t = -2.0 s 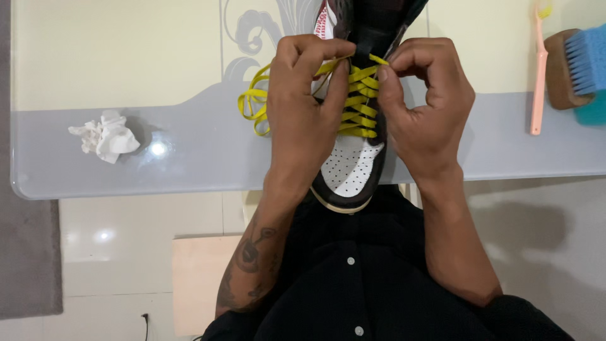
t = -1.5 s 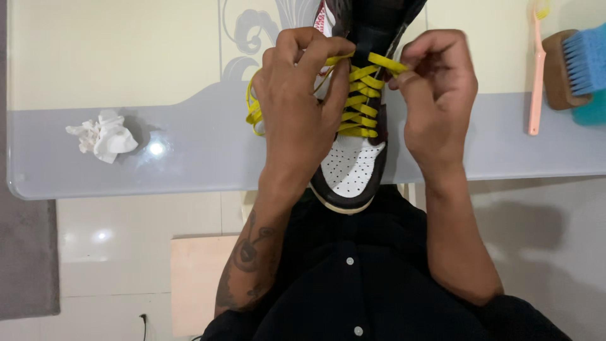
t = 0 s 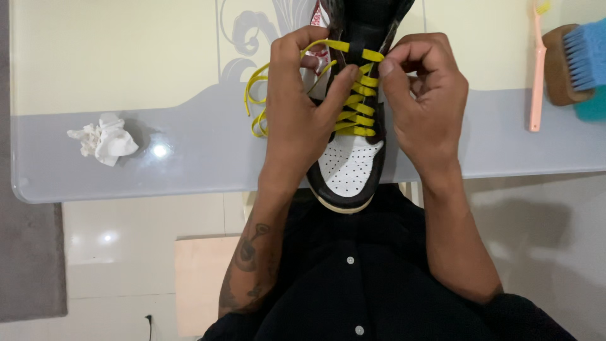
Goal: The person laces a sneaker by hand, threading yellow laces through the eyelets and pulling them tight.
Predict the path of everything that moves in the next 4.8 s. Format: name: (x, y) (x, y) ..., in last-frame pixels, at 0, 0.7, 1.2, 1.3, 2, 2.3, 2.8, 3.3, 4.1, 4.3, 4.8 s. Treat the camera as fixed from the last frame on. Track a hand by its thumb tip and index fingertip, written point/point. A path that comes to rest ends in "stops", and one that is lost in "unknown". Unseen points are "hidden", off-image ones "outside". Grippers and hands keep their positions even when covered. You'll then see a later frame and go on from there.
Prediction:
black and white high-top sneaker: (356, 93) (355, 90) (355, 91) (355, 91) (357, 90) (357, 90) (363, 101) stops
yellow shoelace: (354, 91) (351, 87) (349, 87) (350, 88) (352, 87) (352, 87) (357, 102) (339, 103) (325, 100) (327, 101) (336, 100)
left hand: (351, 71)/(322, 33) (308, 48)/(317, 55) (338, 76)/(324, 65) (330, 73)/(324, 64) (345, 76)/(331, 58) (337, 67)/(332, 64) (302, 71)/(311, 66) (252, 65)/(256, 60) (191, 51)/(198, 58) (251, 87)/(246, 69) (302, 92)/(304, 116)
right hand: (389, 60)/(389, 63) (398, 59)/(396, 61) (345, 104)/(394, 46) (349, 105)/(393, 49) (350, 105)/(394, 47) (358, 103)/(396, 47) (372, 123)/(406, 74) (371, 122)/(405, 73) (365, 116)/(403, 66) stops

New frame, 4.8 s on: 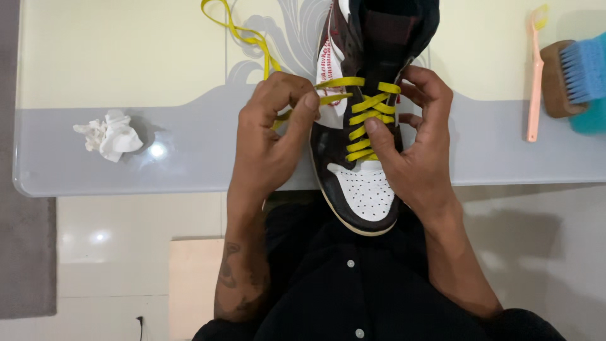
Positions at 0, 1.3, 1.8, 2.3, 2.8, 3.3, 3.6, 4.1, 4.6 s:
yellow shoelace: (346, 104) (378, 109) (373, 105) (382, 108) (372, 104) (362, 101) (362, 111) stops
left hand: (313, 95)/(313, 118) (356, 105)/(345, 116) (307, 77)/(301, 58) (379, 121)/(401, 90) (303, 86)/(305, 83) (249, 94)/(249, 86) (270, 120)/(290, 74) (339, 138)/(342, 136) (359, 104)/(354, 95)
right hand: (372, 120)/(409, 73) (546, 75)/(510, 81) (433, 92)/(425, 88) (441, 122)/(427, 114) (509, 106)/(468, 107) (467, 92)/(452, 87) (429, 106)/(410, 100) (402, 121)/(397, 111) (401, 96)/(392, 82)

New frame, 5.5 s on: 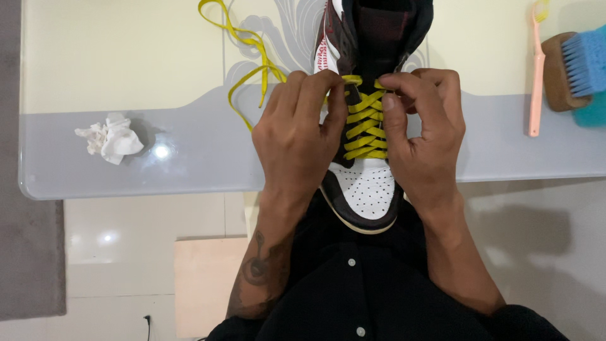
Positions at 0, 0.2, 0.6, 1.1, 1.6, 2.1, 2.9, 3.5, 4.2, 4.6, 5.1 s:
left hand: (331, 77)/(334, 87) (339, 78)/(340, 88) (349, 83)/(345, 89) (351, 81)/(352, 75) (342, 84)/(344, 89) (348, 82)/(351, 77) (357, 89)/(358, 82) (359, 93)/(358, 89) (344, 82)/(348, 89) (353, 82)/(356, 83) (343, 92)/(340, 84)
right hand: (392, 93)/(384, 79) (391, 93)/(385, 79) (391, 94)/(383, 79) (394, 93)/(386, 76) (377, 94)/(372, 74) (378, 82)/(374, 80) (383, 42)/(385, 46) (401, 34)/(407, 38) (400, 33)/(402, 41) (397, 29)/(396, 37) (398, 88)/(419, 48)

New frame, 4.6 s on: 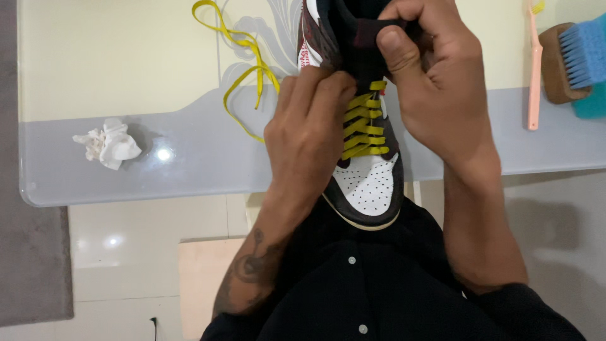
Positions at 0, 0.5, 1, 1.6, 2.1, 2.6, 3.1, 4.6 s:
left hand: (343, 82)/(347, 83) (334, 92)/(331, 84) (342, 91)/(343, 77) (343, 91)/(341, 85) (350, 92)/(343, 76) (351, 81)/(351, 75) (358, 85)/(348, 65) (337, 88)/(335, 74)
right hand: (385, 27)/(385, 36) (389, 87)/(409, 46) (387, 94)/(400, 60) (386, 94)/(397, 62) (373, 97)/(388, 78) (382, 93)/(392, 74) (381, 94)/(388, 79) (363, 25)/(366, 9)

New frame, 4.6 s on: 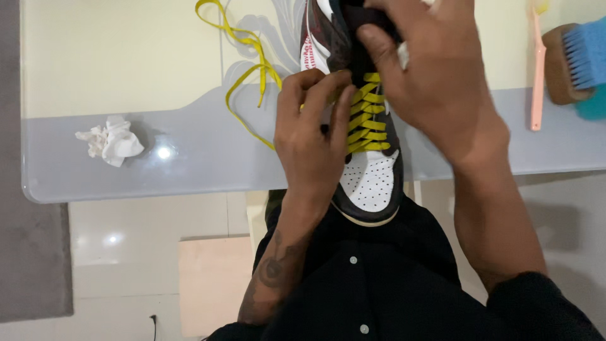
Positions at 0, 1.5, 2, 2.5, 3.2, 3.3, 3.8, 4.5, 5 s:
left hand: (342, 87)/(341, 73) (366, 91)/(359, 76) (351, 93)/(353, 84) (356, 90)/(351, 76) (342, 88)/(343, 75) (342, 88)/(342, 76) (344, 86)/(347, 78) (340, 86)/(340, 79) (338, 84)/(337, 73)
right hand: (370, 23)/(373, 8) (397, 87)/(389, 82) (376, 94)/(380, 78) (376, 85)/(372, 79) (364, 83)/(365, 82) (361, 87)/(363, 85) (363, 88)/(365, 79) (368, 80)/(374, 82) (371, 73)/(367, 66)

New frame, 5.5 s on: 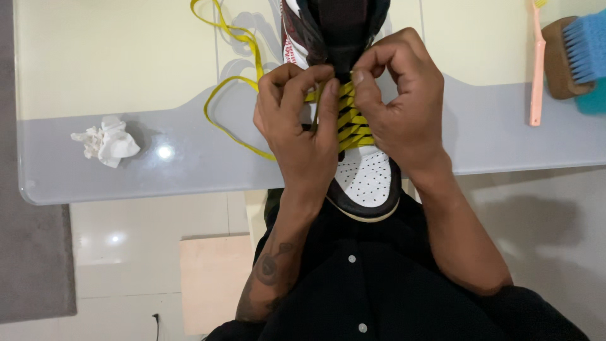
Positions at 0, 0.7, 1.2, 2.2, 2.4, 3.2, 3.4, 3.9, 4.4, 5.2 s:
yellow shoelace: (347, 103) (350, 99) (353, 97) (354, 97) (358, 93) (351, 96) (347, 97) stops
left hand: (331, 84)/(328, 72) (325, 86)/(327, 70) (331, 89)/(327, 72) (349, 95)/(327, 71) (348, 95)/(327, 72) (338, 95)/(326, 73) (316, 92)/(314, 80) (315, 84)/(318, 76) (313, 81)/(319, 86) (315, 70)/(321, 69)
right hand: (364, 69)/(362, 72) (386, 66)/(392, 43) (480, 31)/(483, 22) (419, 45)/(425, 53) (504, 25)/(512, 15) (416, 33)/(425, 35) (400, 47)/(400, 44) (375, 73)/(378, 62) (389, 55)/(383, 56) (368, 64)/(365, 65)

